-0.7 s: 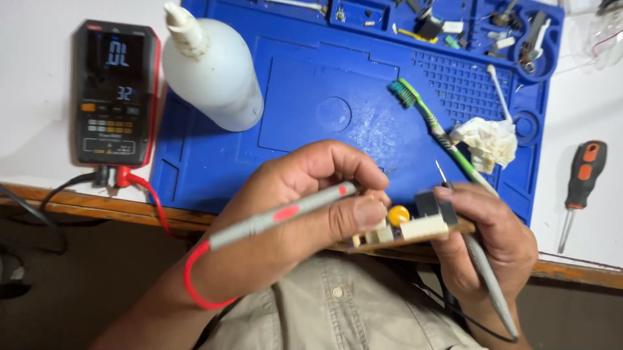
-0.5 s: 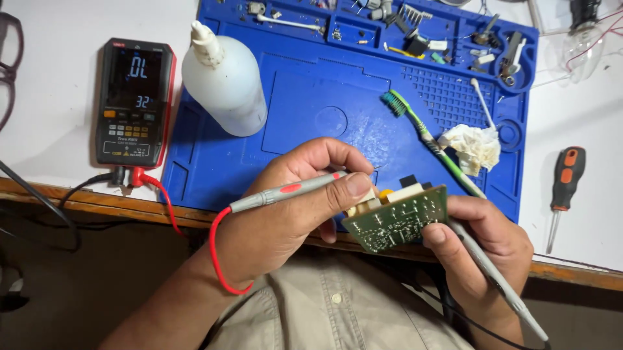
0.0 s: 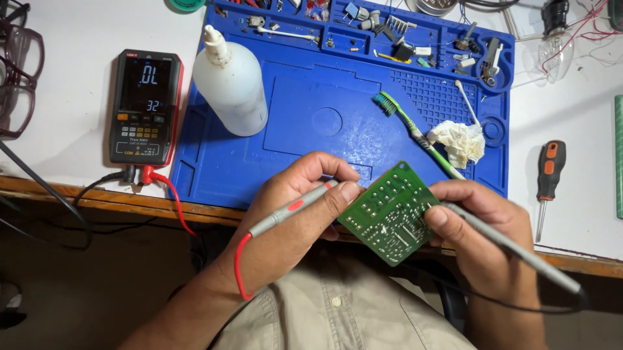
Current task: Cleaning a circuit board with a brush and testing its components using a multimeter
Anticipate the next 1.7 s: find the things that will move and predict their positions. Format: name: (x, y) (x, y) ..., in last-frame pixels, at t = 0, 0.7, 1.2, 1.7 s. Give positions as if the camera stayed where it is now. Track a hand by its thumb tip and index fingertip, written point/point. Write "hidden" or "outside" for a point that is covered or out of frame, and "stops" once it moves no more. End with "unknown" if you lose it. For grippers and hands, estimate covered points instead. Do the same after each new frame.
green circuit board: (391, 213) (404, 181) stops
grey multimeter probe with red lead: (291, 208) (263, 280) outside outside
grey multimeter probe with black lead: (504, 243) (472, 241) outside hidden
left hand: (355, 189)/(358, 186) (314, 260)/(332, 208) outside/(10, 221) outside
right hand: (431, 211)/(428, 195) (438, 182)/(443, 170) (398, 219)/(423, 148) (471, 200)/(499, 165)

